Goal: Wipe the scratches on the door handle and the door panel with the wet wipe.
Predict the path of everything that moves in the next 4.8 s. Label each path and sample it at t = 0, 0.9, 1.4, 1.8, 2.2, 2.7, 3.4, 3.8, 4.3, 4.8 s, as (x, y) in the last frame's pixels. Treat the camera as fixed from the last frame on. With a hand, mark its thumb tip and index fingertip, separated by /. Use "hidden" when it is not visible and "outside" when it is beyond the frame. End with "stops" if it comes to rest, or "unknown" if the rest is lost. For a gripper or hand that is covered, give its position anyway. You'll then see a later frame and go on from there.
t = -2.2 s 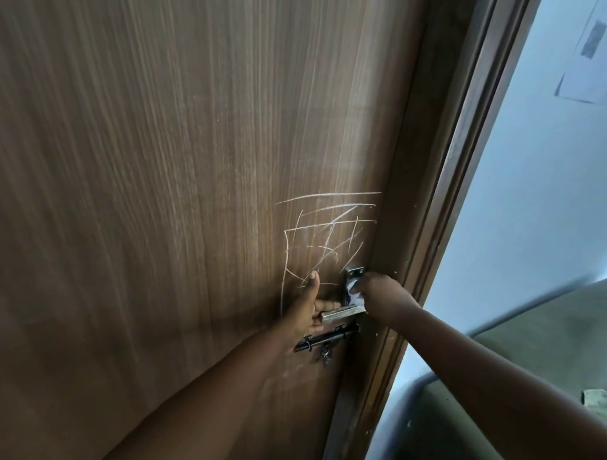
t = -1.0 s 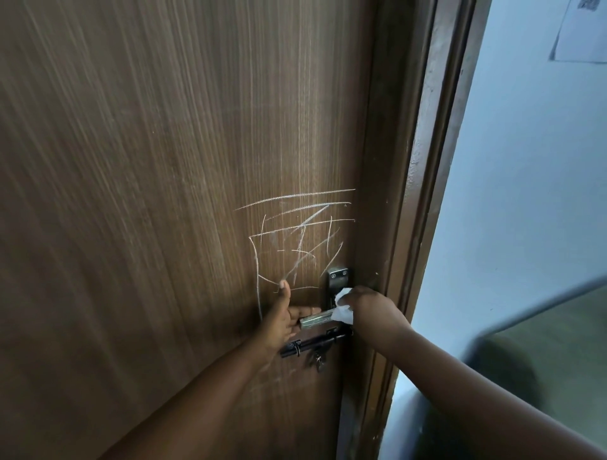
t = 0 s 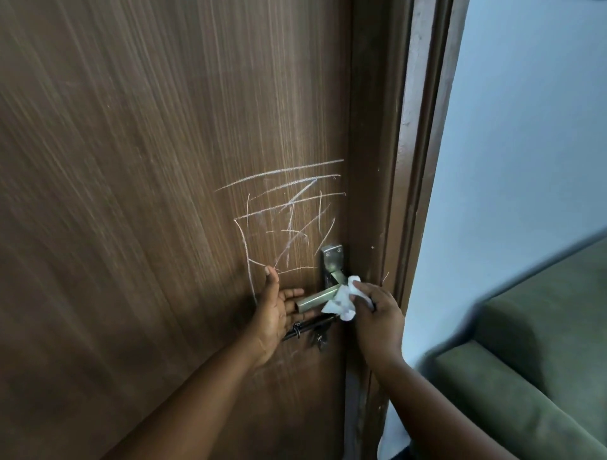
white wet wipe: (345, 300) (346, 299) (325, 312) (330, 271) (349, 276) (334, 250) (325, 248) (327, 248) (334, 244) (337, 254)
right hand: (357, 297)/(352, 284) (355, 289)/(353, 277) (336, 309)/(329, 293) (336, 279)/(328, 277) (364, 267)/(350, 255) (344, 257)/(337, 245) (337, 264)/(325, 254) (346, 287)/(329, 258) (338, 261)/(334, 253) (348, 264)/(334, 254)

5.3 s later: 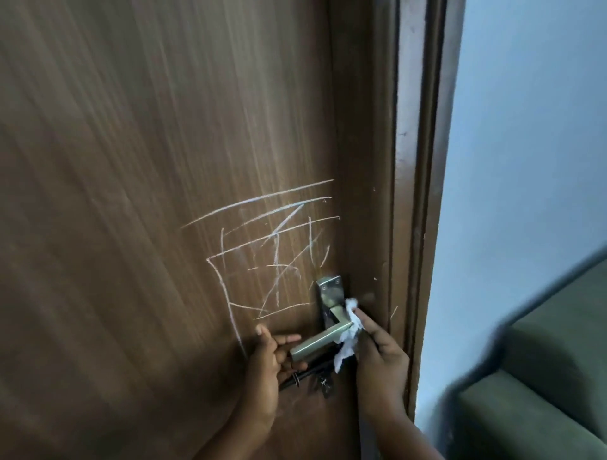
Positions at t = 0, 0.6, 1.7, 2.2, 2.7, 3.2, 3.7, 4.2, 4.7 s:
white wet wipe: (349, 334) (348, 318) (346, 339) (336, 345) (322, 349) (318, 323) (319, 358) (319, 369) (326, 351)
left hand: (262, 328)/(306, 337) (267, 317)/(299, 334) (296, 326)/(299, 335) (270, 323)/(300, 337) (270, 320)/(308, 337) (270, 322)/(309, 339) (268, 324)/(307, 336) (264, 320)/(305, 338) (262, 326)/(302, 335)
right hand: (358, 332)/(352, 310) (359, 319)/(344, 305) (341, 355)/(336, 326) (340, 326)/(341, 314) (332, 334)/(325, 328) (321, 323)/(332, 324) (330, 340)/(328, 338) (329, 343)/(329, 343) (341, 332)/(338, 329)

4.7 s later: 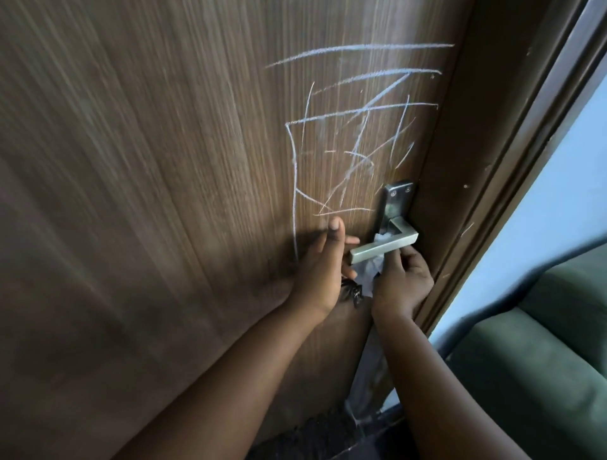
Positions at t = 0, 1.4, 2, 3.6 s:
white wet wipe: (372, 264) (388, 254) (378, 259) (412, 181)
left hand: (336, 218)/(364, 240) (362, 242)/(359, 248) (359, 240)/(357, 249) (318, 222)/(345, 253)
right hand: (393, 247)/(389, 244) (390, 248)/(403, 254) (375, 257)/(392, 263) (420, 176)/(411, 163)

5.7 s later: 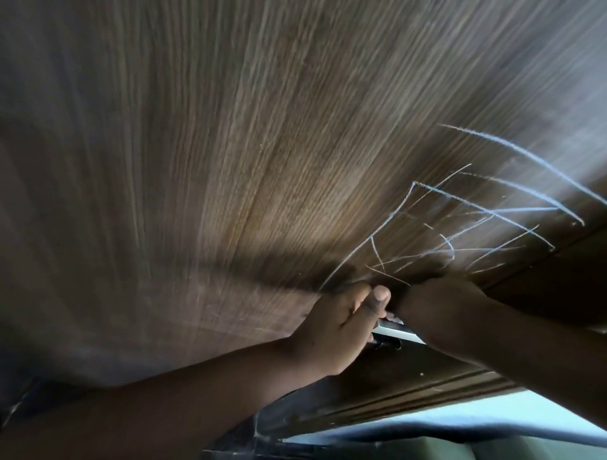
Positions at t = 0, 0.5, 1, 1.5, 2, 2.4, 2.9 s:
white wet wipe: hidden hidden (479, 298) (503, 313) (603, 229) outside (602, 208)
left hand: (383, 288)/(378, 314) (401, 302)/(378, 312) (408, 307)/(383, 316) (413, 297)/(401, 322) (535, 321)/(501, 291) (495, 141)/outside (498, 129)/outside

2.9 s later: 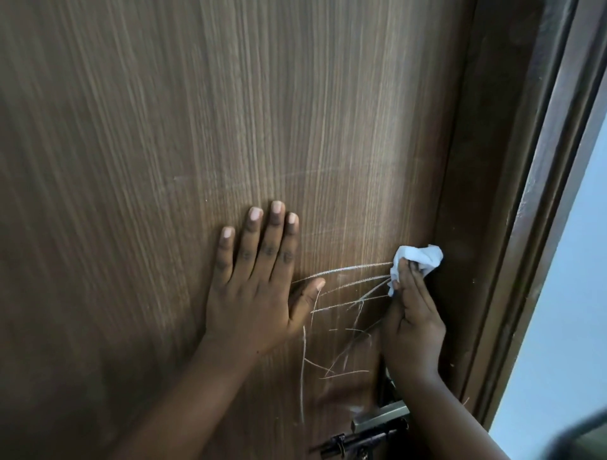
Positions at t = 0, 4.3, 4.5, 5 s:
white wet wipe: (414, 263) (328, 404) (329, 400) (335, 371)
left hand: (315, 272)/(285, 210) (284, 299)/(255, 250) (281, 304)/(260, 246) (282, 303)/(262, 244)
right hand: (398, 295)/(406, 263) (225, 458)/(309, 392) outside/(308, 389) (236, 434)/(314, 361)

